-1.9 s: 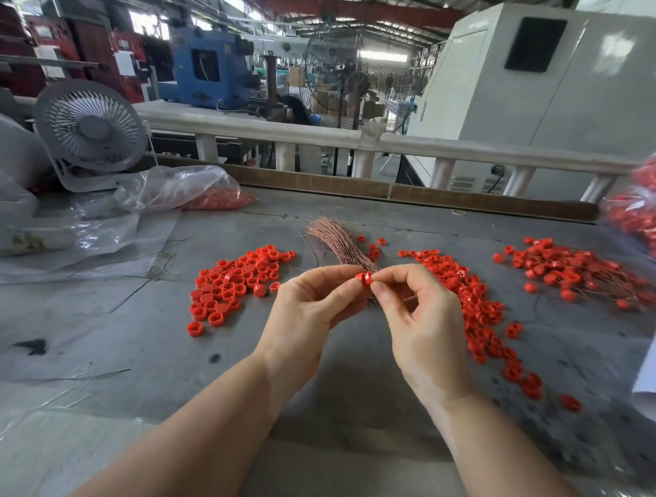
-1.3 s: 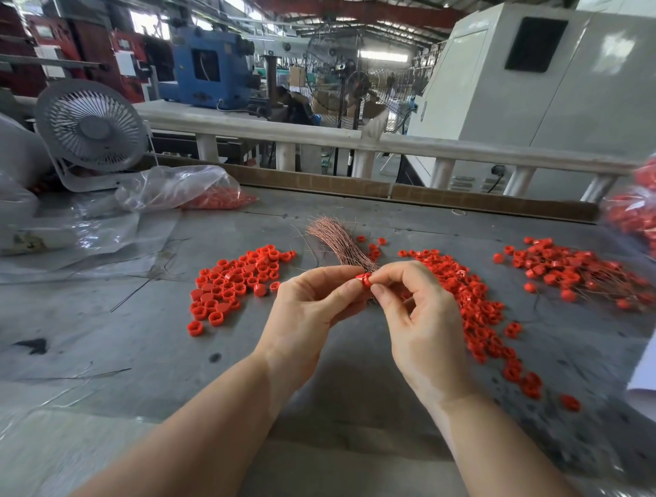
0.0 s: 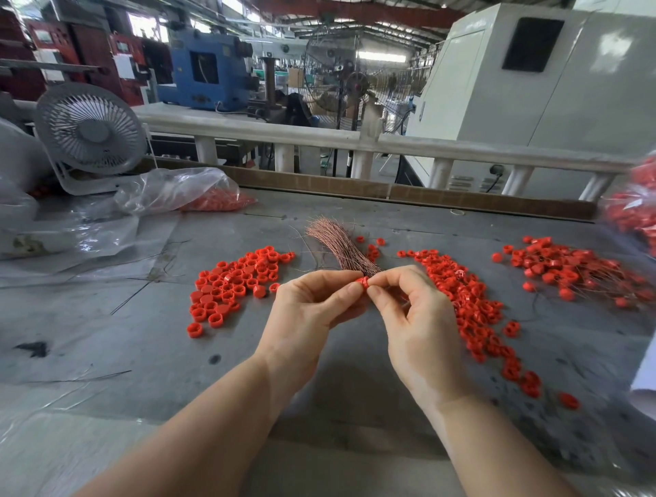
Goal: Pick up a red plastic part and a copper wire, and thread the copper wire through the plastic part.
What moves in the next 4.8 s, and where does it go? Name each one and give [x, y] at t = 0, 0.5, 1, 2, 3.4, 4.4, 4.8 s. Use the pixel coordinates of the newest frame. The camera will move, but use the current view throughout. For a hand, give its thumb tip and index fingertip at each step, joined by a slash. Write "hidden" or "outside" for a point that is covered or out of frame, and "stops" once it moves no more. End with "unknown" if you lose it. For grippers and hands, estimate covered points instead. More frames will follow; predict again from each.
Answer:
red plastic cup-shaped cap: [362, 282] [363, 282] [364, 283] [364, 284] [364, 285] [346, 281] [355, 291]
left hand: [362, 289]/[373, 278] [365, 290]/[376, 276] [366, 295]/[378, 274] [364, 291]/[374, 278] [363, 294]/[371, 278] [349, 285]/[363, 283] [361, 294]/[370, 288]
right hand: [369, 283]/[363, 285] [372, 284]/[367, 286] [373, 284]/[370, 286] [372, 285]/[369, 289] [375, 282]/[363, 281] stops

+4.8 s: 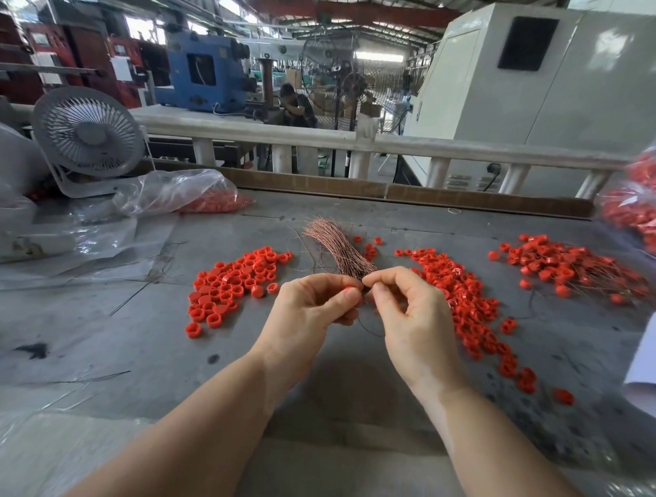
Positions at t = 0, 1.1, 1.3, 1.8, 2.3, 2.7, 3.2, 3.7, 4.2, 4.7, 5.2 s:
red plastic cup-shaped cap: [350, 290] [362, 283] [357, 280] [354, 282] [359, 283] [355, 293] [356, 294] [352, 294] [346, 285] stops
small red plastic insert: hidden hidden hidden hidden [362, 283] [367, 284] [374, 286] [390, 327] stops
thin copper wire: [367, 326] [378, 280] [387, 282] [382, 288] [381, 293] [372, 318] [372, 316] [370, 316] [359, 298] [358, 293] [362, 292]
left hand: [356, 293]/[365, 287] [361, 289]/[380, 268] [356, 283]/[379, 270] [353, 280]/[377, 282] [359, 293]/[378, 284] [354, 294]/[362, 292] [356, 298]/[362, 289] [352, 297]/[358, 288] [344, 287]/[351, 278] [344, 288]/[348, 277] [344, 291]/[356, 278]
right hand: [374, 281]/[360, 281] [383, 273]/[370, 270] [368, 281]/[358, 267] [359, 283]/[350, 272] [358, 287]/[356, 281] [364, 282]/[362, 281] [373, 283]/[375, 287] [397, 304]/[386, 299] [358, 304]/[350, 303] [365, 292]/[356, 296] [365, 292]/[361, 293]

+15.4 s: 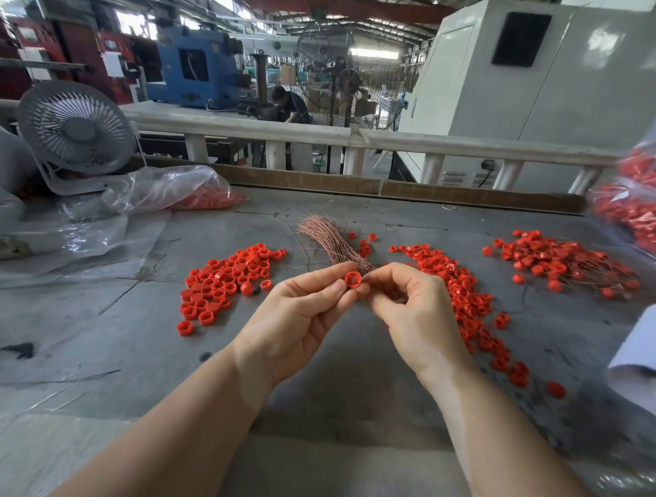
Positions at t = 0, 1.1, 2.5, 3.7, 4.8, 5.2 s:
red plastic cup-shaped cap: [353, 280] [350, 279] [335, 268] [333, 273] [346, 287] [344, 286]
thin copper wire: [366, 287] [364, 286] [352, 279] [357, 285] [370, 320] [367, 318]
left hand: [343, 290]/[359, 266] [345, 283]/[363, 273] [333, 275]/[347, 264] [331, 279]/[343, 269] [342, 289]/[352, 283] [341, 287]/[351, 282]
right hand: [356, 287]/[351, 288] [354, 286]/[353, 289] [356, 286]/[347, 281] [370, 286]/[358, 277] [398, 310]/[385, 302] [391, 303]/[386, 304]

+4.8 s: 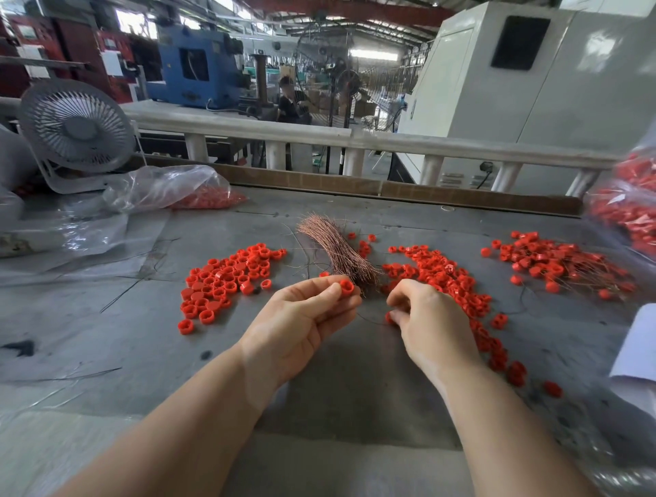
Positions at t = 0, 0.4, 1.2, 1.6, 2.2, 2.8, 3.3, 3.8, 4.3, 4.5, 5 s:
red plastic cup-shaped cap: [345, 287] [344, 285] [347, 284] [348, 276] stops
small red plastic insert: [388, 318] [388, 318] [376, 276] [365, 273] [357, 275] stops
left hand: [341, 288]/[352, 282] [341, 286]/[351, 282] [344, 285]/[353, 277] [344, 281]/[355, 269] [348, 281]/[360, 269] [350, 282]/[363, 268] [351, 283]/[359, 266] [352, 281]/[358, 268] [350, 281]/[362, 270] stops
right hand: [397, 310]/[384, 301] [390, 303]/[385, 304] [375, 279]/[368, 266] [361, 277]/[361, 269] [357, 278]/[357, 278] stops

